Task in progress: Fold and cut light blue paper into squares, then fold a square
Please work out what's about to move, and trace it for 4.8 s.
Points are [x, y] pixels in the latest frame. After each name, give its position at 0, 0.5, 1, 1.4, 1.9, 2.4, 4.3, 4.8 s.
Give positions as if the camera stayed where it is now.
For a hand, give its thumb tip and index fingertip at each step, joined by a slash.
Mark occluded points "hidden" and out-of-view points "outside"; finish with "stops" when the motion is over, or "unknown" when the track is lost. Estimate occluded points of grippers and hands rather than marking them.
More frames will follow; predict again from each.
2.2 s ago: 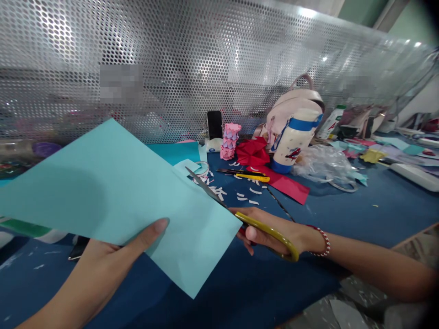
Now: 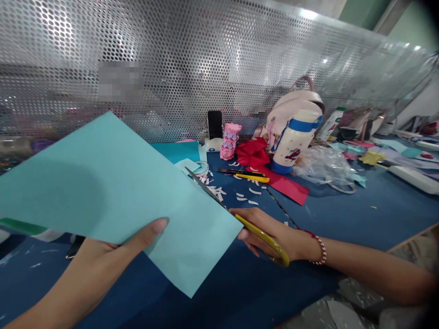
light blue paper sheet: [127, 194] [129, 194] [131, 195] [135, 198] [135, 199] [135, 199] [166, 219] [165, 221]
right hand: [230, 245]/[240, 239] [228, 244]/[240, 237] [244, 250]/[237, 240] [238, 250]/[238, 241] [238, 249]/[237, 244] [240, 247]/[241, 242] unknown

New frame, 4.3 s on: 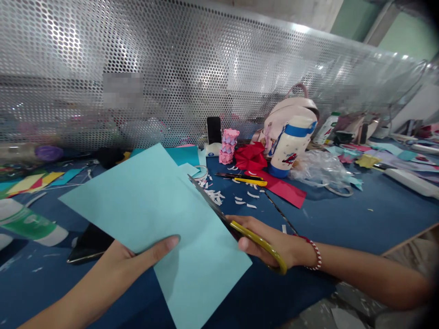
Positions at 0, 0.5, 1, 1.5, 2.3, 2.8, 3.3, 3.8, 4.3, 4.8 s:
light blue paper sheet: [166, 222] [165, 224] [164, 225] [164, 224] [164, 225] [165, 225] [167, 226] [167, 227] [185, 246] [192, 255]
yellow and red handled scissors: hidden hidden [234, 227] [233, 227] [232, 227] [231, 227] [231, 227] [236, 213] [257, 185] [247, 188]
left hand: [176, 234]/[171, 213] [178, 233]/[168, 210] [180, 235]/[166, 212] [180, 233]/[159, 212] [180, 236]/[167, 214] [182, 236]/[174, 217] [181, 235]/[171, 216] [180, 238]/[172, 214] [193, 250]/[188, 231] [196, 257]/[193, 249]

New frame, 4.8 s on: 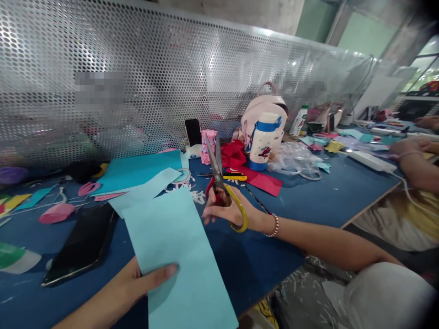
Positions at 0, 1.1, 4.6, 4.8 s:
light blue paper sheet: [175, 256] [146, 224] [95, 228] [98, 230]
yellow and red handled scissors: [219, 186] [212, 205] stops
left hand: [176, 256]/[178, 251] [160, 229]/[155, 220] [150, 232]/[132, 228] [152, 240]/[132, 237]
right hand: [196, 216]/[212, 200] [196, 240]/[212, 214] [207, 215]/[221, 201] [206, 217]/[219, 203]

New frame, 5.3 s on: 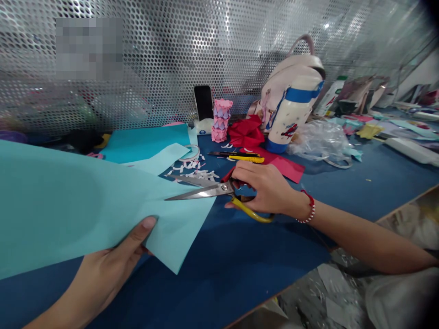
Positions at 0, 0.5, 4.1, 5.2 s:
light blue paper sheet: [97, 207] [97, 207] hidden [143, 223]
yellow and red handled scissors: [226, 189] [226, 189] [225, 192] [230, 156]
right hand: [221, 204]/[232, 186] [221, 204]/[232, 187] [219, 212]/[235, 193] [224, 152]/[225, 144]

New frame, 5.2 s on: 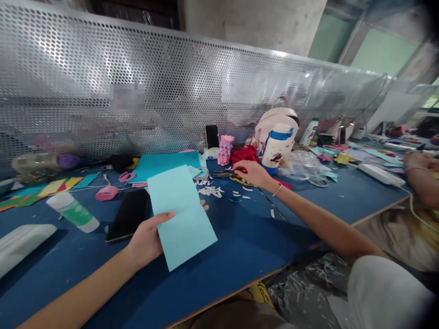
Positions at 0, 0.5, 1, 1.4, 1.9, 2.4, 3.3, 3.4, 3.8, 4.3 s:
light blue paper sheet: [180, 215] [187, 195] [200, 184] [206, 186] [204, 186] [206, 196] [201, 224] [201, 225] [204, 234] [206, 238]
left hand: [181, 207]/[196, 201] [195, 198]/[191, 193] [206, 184]/[187, 159] [221, 196]/[194, 158] [217, 198]/[196, 163] [212, 186]/[195, 173] [180, 212]/[181, 214] [181, 211]/[181, 214] [183, 218]/[183, 219] [181, 224]/[193, 218]
right hand: [229, 172]/[229, 167] [196, 194]/[194, 179] [205, 182]/[209, 172] [200, 186]/[204, 172] [204, 194]/[206, 181] [204, 190]/[209, 183] [235, 201]/[244, 207] unknown

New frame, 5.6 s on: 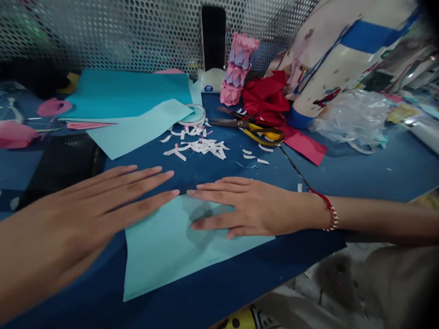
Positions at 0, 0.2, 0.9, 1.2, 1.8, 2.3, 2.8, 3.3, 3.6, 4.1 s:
left hand: [133, 226]/[172, 206] [170, 241]/[192, 200] [167, 244]/[193, 206] [152, 229]/[190, 204] [155, 232]/[191, 204] [173, 267]/[194, 212] [170, 267]/[193, 212] [172, 270]/[194, 215] [170, 274]/[193, 215] [169, 274]/[193, 215]
right hand: [222, 242]/[193, 228] [220, 237]/[195, 230] [221, 244]/[191, 236] [221, 250]/[191, 236] [221, 250]/[189, 236] [221, 248]/[189, 236] [224, 253]/[190, 240] stops

